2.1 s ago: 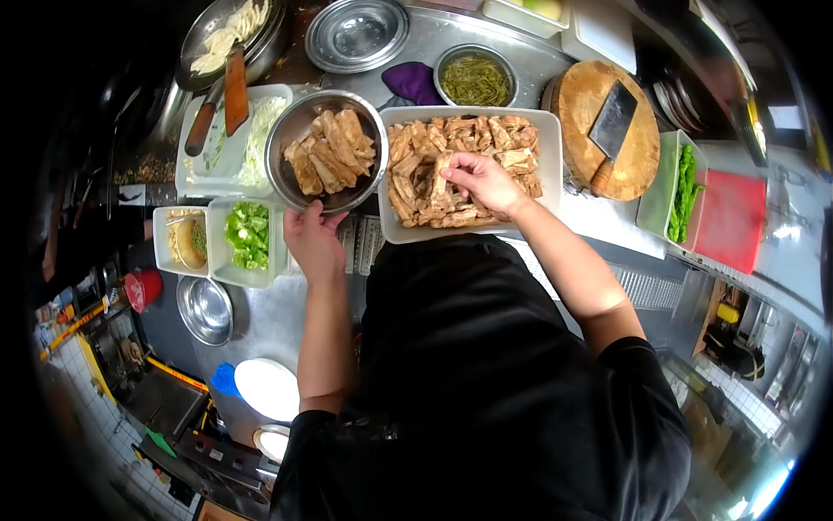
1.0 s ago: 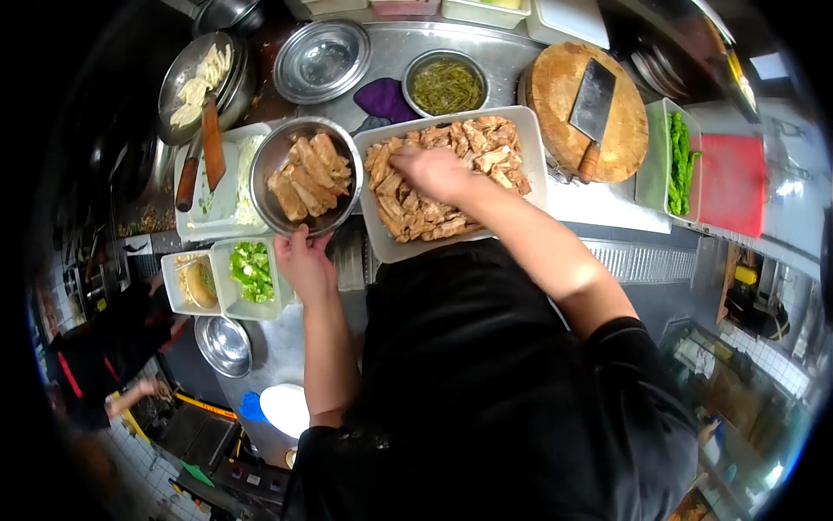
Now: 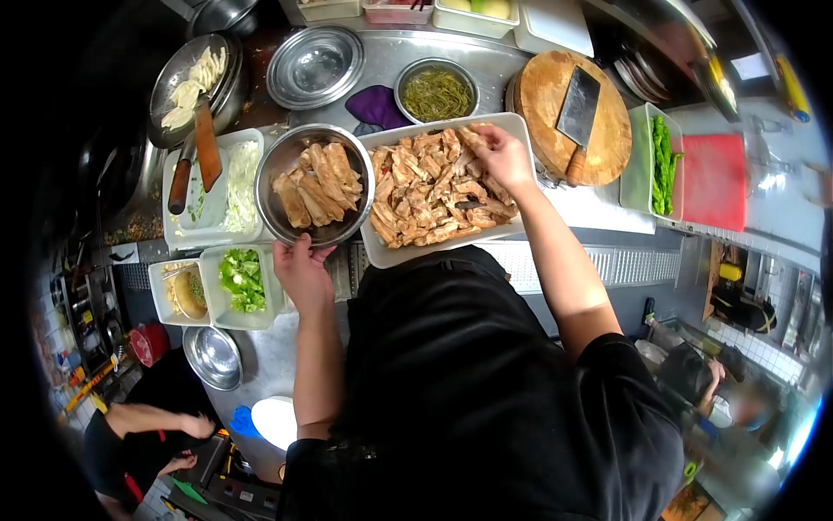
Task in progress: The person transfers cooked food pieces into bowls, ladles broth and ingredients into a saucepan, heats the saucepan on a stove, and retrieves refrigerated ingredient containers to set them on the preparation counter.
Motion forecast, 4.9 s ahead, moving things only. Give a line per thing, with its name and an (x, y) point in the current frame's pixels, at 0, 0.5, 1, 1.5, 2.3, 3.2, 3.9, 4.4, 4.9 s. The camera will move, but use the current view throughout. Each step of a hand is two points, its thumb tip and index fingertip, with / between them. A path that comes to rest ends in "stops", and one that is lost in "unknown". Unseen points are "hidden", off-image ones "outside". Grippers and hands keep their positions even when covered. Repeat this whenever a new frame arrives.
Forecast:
steel bowl of cooked ribs: (314, 186) (335, 195) (355, 205) (316, 271) (264, 361) (264, 361) hidden hidden hidden
steel bowl of green vegetables: (436, 94) (436, 94) (436, 94) (436, 94) (436, 94) (455, 67) (262, 382) (260, 366) (260, 366)
empty steel bowl: (213, 357) (213, 357) (213, 357) (213, 357) (213, 357) (213, 357) (214, 346) (187, 376) (301, 124)
left hand: (305, 235)/(298, 226) (331, 244)/(325, 238) (349, 255)/(348, 253) (328, 319)/(323, 315) (347, 359)/(351, 356) (314, 387)/(314, 385) (231, 383)/(231, 380) (211, 421)/(203, 419) (274, 218)/(270, 208)
right hand: (476, 147)/(481, 132) (461, 146)/(461, 131) (447, 151)/(443, 131) (506, 151)/(509, 126) (484, 91)/(490, 88) (500, 67)/(493, 61) (273, 361)/(268, 343) (371, 305)/(378, 287) (484, 311)/(486, 301)

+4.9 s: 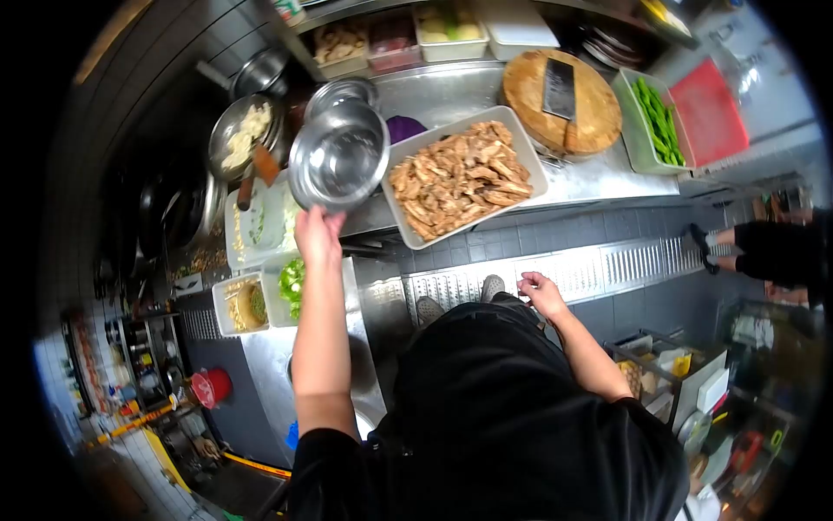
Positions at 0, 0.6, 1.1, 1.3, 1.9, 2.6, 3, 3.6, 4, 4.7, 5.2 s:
plastic tub of cooked ribs: (461, 177) (457, 178) (464, 183) (465, 179) (473, 179) (476, 186) (465, 216) (454, 219) (454, 185) hidden hidden
empty steel bowl: (338, 156) (323, 102) stops
small steel refrigerator door: hidden hidden hidden hidden (554, 248) (556, 233) (556, 233) (556, 233) (556, 233) (529, 184) (483, 126)
left hand: (320, 205)/(317, 201) (391, 208)/(392, 212) (401, 209)/(405, 216) (399, 207)/(404, 204) (432, 222)/(440, 219) (448, 251)/(448, 242) (409, 255)/(413, 248) (425, 250)/(427, 250) (437, 215)/(437, 216) (433, 277)/(432, 266) (387, 227)/(375, 219)
right hand: (519, 283)/(522, 278) (560, 237)/(545, 247) (536, 204)/(513, 208) (537, 205)/(511, 208) (572, 262)/(578, 278) (527, 173)/(532, 178) (512, 224)/(516, 228) (483, 211)/(488, 217) (471, 183)/(472, 180) (563, 202)/(578, 201) (545, 245)/(563, 228)

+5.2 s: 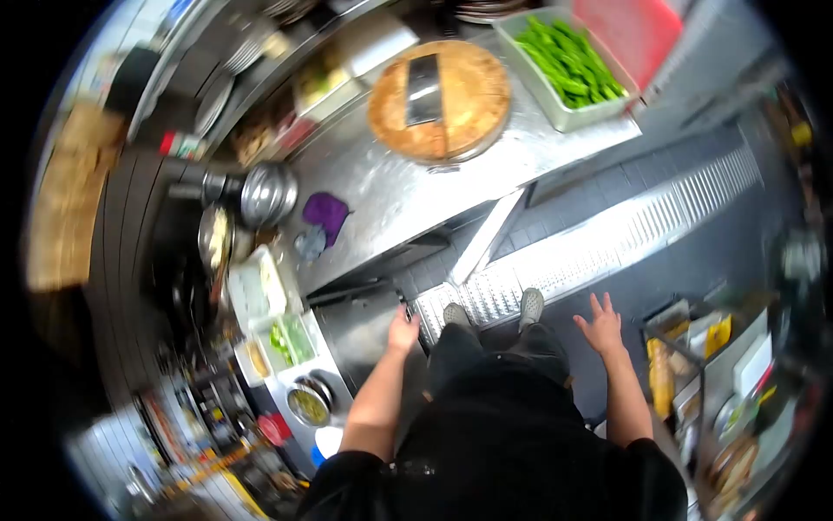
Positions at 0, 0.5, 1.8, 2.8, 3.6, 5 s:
purple cloth: (325, 212) (325, 212) (386, 170) (309, 253) (369, 235) hidden
grey cloth: (310, 242) (307, 245) (379, 149) hidden (390, 197) hidden
left hand: (418, 314)/(404, 304) (327, 243)/(313, 258) (384, 172)/(386, 157) (310, 259)/(305, 243) (365, 229)/(363, 186) (505, 279)/(537, 254)
right hand: (577, 320)/(595, 294) (583, 296)/(602, 277) (528, 372)/(547, 373) (531, 334)/(549, 329) (382, 234)/(379, 215) (517, 404)/(508, 388)

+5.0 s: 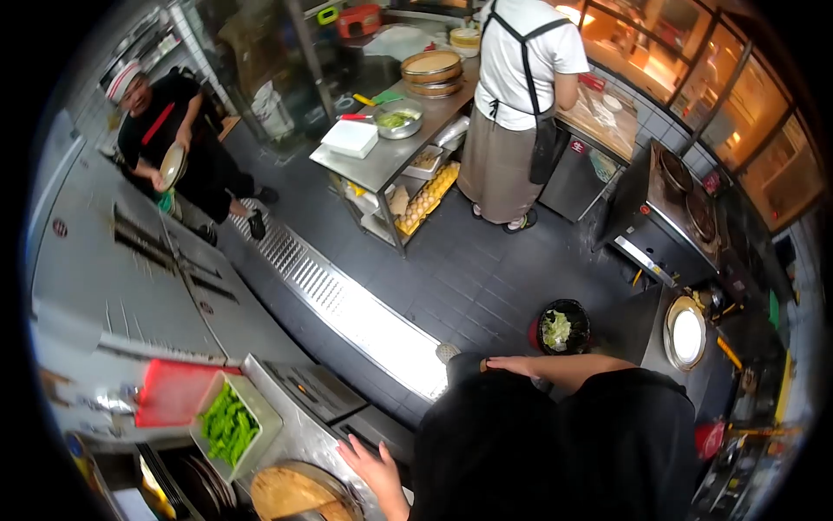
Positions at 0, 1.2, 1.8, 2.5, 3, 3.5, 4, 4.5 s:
left hand: (383, 448)/(351, 439) (352, 387)/(335, 369) (359, 429)/(363, 414) (353, 401)/(349, 383) (344, 399)/(337, 380) (328, 364)/(322, 349) (299, 286)/(293, 282) (274, 255)/(273, 251)
right hand: (487, 362)/(487, 369) (498, 377)/(497, 390) (473, 385)/(478, 377) (480, 399)/(486, 406) (455, 376)/(456, 385) (406, 261)/(406, 263) (362, 151)/(370, 154) (354, 144)/(361, 145)

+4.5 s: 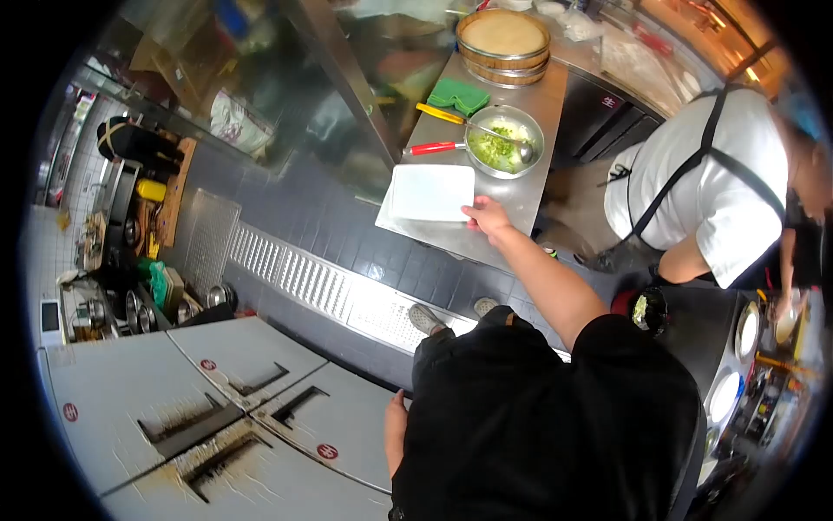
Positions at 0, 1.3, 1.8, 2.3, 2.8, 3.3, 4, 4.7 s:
white rectangular plastic container: (432, 193) (395, 214) (426, 159) stops
saucepan with red handle: (504, 141) (515, 146) (539, 154) (516, 153) (385, 202) (222, 268) (208, 341) (294, 394)
ladle with yellow handle: (472, 125) (472, 125) (516, 167) (517, 193) (392, 249) (243, 285) (222, 321) (298, 364)
grey refrigerator door with blue lining: (336, 423) (336, 423) (336, 423) (336, 423) (344, 418) (346, 426) (383, 394) (425, 391)
left hand: (414, 401)/(402, 390) (374, 237)/(362, 241) (410, 191)/(396, 199) (348, 291)/(332, 301) (279, 399)/(285, 406) (283, 401)/(294, 413) (354, 343)/(353, 344) (355, 336)/(367, 344)
right hand: (462, 209)/(468, 204) (466, 171)/(464, 176) (541, 206)/(547, 211) (564, 201)/(570, 200) (412, 246)/(418, 241) (235, 273)/(237, 267) (201, 297)/(200, 295) (266, 353)/(264, 352)

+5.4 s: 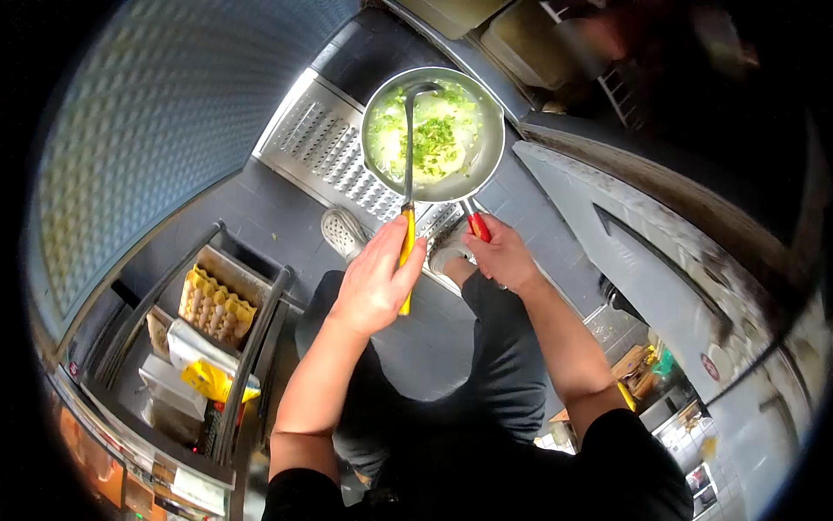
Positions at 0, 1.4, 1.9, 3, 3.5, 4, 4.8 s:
saucepan with red handle: (433, 134) (478, 113) (474, 101) (475, 100) (472, 95) (474, 99) (473, 103)
ladle with yellow handle: (409, 206) (415, 190) (459, 59) (462, 70) (435, 61) (451, 48) (459, 51)
left hand: (412, 267)/(424, 240) (387, 242)/(400, 235) (445, 73)/(450, 63) (445, 88)/(456, 80) (402, 65)/(407, 58) (439, 54)/(441, 47) (448, 58)/(452, 51)
right hand: (464, 238)/(466, 236) (448, 184)/(449, 188) (447, 169)/(446, 172) stops

